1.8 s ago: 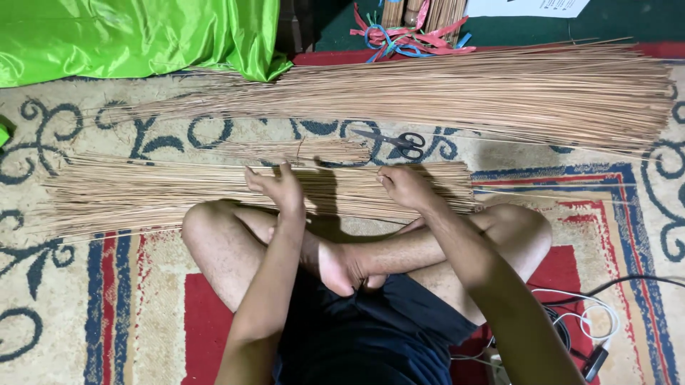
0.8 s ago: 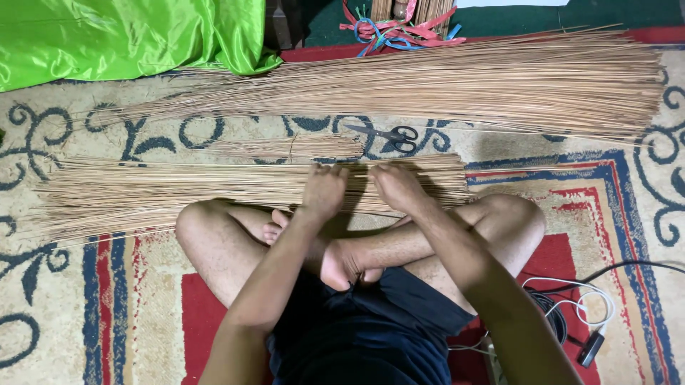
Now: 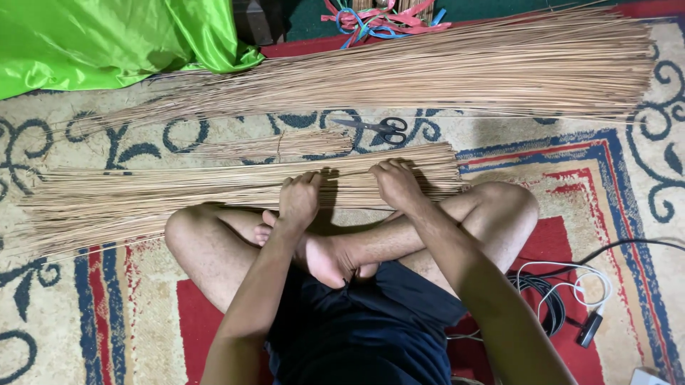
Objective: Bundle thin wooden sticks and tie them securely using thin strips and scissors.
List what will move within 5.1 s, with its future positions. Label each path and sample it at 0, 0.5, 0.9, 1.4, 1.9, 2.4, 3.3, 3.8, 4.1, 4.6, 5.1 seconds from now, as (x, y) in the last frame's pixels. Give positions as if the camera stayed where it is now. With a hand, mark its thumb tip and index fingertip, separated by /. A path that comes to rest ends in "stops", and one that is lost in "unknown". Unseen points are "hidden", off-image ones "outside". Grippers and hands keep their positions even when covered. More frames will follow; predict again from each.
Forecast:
few long thin wooden sticks: hidden hidden hidden hidden hidden hidden (391, 126) (361, 154) (340, 163) (312, 164) (261, 143)
left hand: (311, 190)/(318, 183) (313, 186)/(317, 183) (317, 181)/(315, 178) (288, 168)/(279, 160) (282, 166)/(276, 160) (295, 153)/(294, 153) (339, 144)/(340, 124) (306, 164)/(305, 164) (342, 177)/(346, 173) (310, 169)/(314, 156) (285, 155)/(286, 152)
right hand: (374, 178)/(373, 175) (378, 176)/(376, 173) (377, 177)/(376, 172) (377, 175)/(375, 167) (372, 172)/(372, 165) (364, 122)/(364, 118) (368, 129)/(368, 128) (397, 157)/(395, 156) (365, 170)/(361, 170) (381, 161)/(379, 160) (382, 142)/(377, 139)

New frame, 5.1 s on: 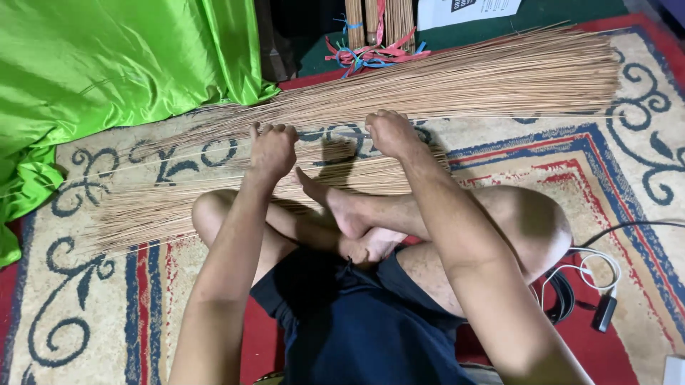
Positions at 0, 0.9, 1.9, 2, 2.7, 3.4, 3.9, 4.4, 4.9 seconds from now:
few long thin wooden sticks: (273, 134) (340, 130) (305, 152) (298, 160) (279, 168) (271, 168) (271, 159) (267, 154) (254, 162)
left hand: (292, 141)/(293, 140) (386, 194)/(377, 202) (359, 156)/(357, 146) (352, 162)/(352, 156) (326, 171)/(326, 171) (326, 173)/(328, 173) (308, 163)/(315, 156) (299, 157)/(304, 156) (298, 153)/(302, 155)
right hand: (370, 129)/(367, 129) (377, 132)/(370, 132) (367, 154)/(365, 151) (365, 158)/(363, 155) (433, 158)/(434, 163) (435, 160)/(432, 160) (424, 139)/(421, 131) (418, 122)/(425, 117) (427, 123)/(439, 118)

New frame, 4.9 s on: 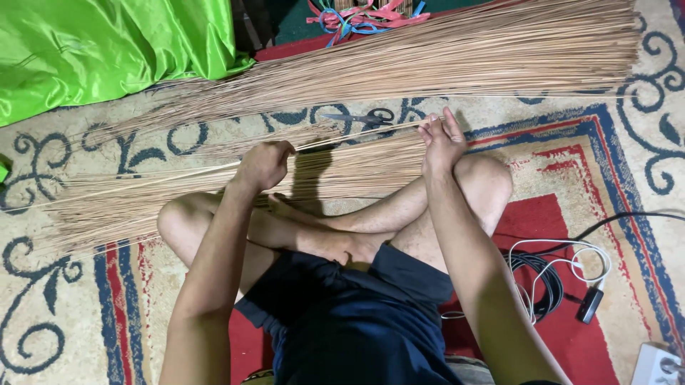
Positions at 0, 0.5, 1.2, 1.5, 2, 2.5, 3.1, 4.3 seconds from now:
few long thin wooden sticks: (236, 165) (239, 135) (239, 155) (241, 159) (242, 163) (239, 166) (250, 171) (237, 161)
left hand: (286, 154)/(291, 155) (314, 184)/(312, 175) (295, 181)/(304, 150) (300, 196)/(302, 154) (303, 184)/(301, 144) (313, 154)/(308, 150) (303, 193)/(302, 148) (318, 146)/(316, 155)
right hand: (432, 115)/(446, 109) (446, 115)/(461, 110) (437, 112)/(450, 107) (435, 112)/(449, 107) (434, 115)/(448, 109) (425, 113)/(440, 104) (423, 116)/(435, 109) (427, 117)/(438, 110)

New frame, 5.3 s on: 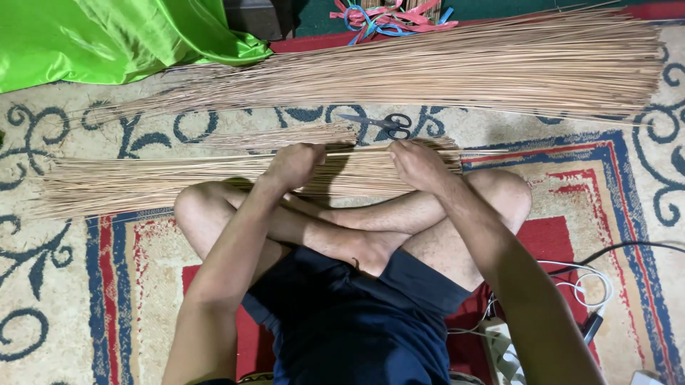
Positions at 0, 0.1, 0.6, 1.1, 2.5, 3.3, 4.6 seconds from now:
few long thin wooden sticks: (273, 156) (311, 156) (360, 150) (390, 149) (458, 172) (473, 170) (408, 175)
left hand: (310, 168)/(318, 165) (324, 170)/(332, 166) (309, 162)/(316, 161) (315, 167)/(323, 164) (333, 173)/(337, 175) (345, 164)/(331, 154) (334, 152)/(339, 145)
right hand: (393, 160)/(393, 158) (377, 162)/(376, 160) (408, 155)/(405, 154) (400, 157)/(394, 154) (377, 173)/(376, 175) (357, 150)/(356, 155) (389, 127)/(393, 115)

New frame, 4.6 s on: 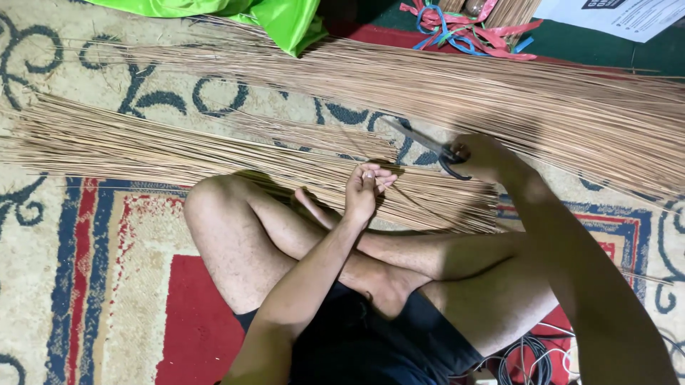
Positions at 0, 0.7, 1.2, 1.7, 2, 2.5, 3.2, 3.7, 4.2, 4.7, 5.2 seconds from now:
black-handled scissors: (437, 148) (403, 155) (397, 155) (395, 156) (396, 156) (396, 156) (400, 143) (431, 145) stops
few long thin wooden sticks: (444, 219) (438, 213) (431, 217) (430, 217) (431, 217) (432, 217) (449, 220) (464, 223) (496, 224) (513, 224) (497, 208)
left hand: (369, 171)/(377, 165) (374, 170)/(381, 161) (375, 170)/(380, 168) (375, 171)/(381, 169) (376, 171)/(381, 166) (376, 171)/(381, 164) (374, 173)/(379, 169) (372, 174)/(376, 170) (340, 153)/(344, 148) (319, 153)/(272, 139) (347, 188)/(353, 189)
right hand: (446, 170)/(451, 155) (422, 164)/(428, 161) (411, 171)/(426, 161) (410, 170)/(423, 161) (410, 170)/(422, 159) (407, 173)/(420, 155) (406, 164)/(422, 151) (443, 163)/(446, 149) (412, 190)/(410, 197) (425, 193)/(418, 191) (429, 203)/(423, 195)

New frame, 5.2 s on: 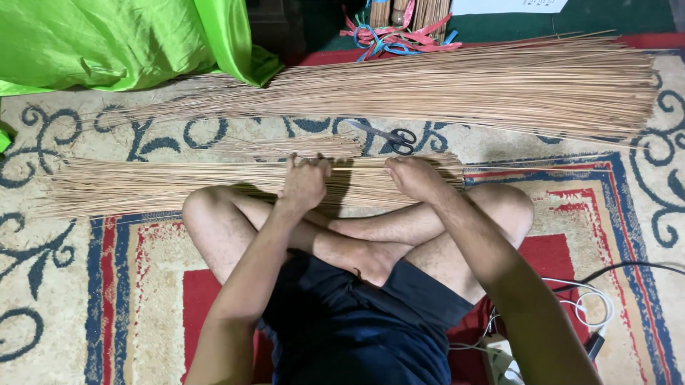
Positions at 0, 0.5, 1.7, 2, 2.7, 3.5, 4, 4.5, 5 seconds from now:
few long thin wooden sticks: (449, 166) (401, 169) (277, 172) hidden hidden hidden hidden hidden hidden
left hand: (319, 178)/(325, 179) (342, 180)/(348, 174) (310, 185)/(314, 181) (312, 182)/(312, 179) (291, 177)/(287, 162) (286, 168)/(274, 157) (243, 165)/(242, 156) (248, 169)/(253, 160) (265, 170)/(268, 160)
right hand: (391, 175)/(385, 171) (375, 178)/(370, 174) (393, 178)/(393, 175) (391, 179)/(392, 176) (384, 169)/(397, 153) (377, 169)/(391, 154) (371, 178)/(383, 157) stops

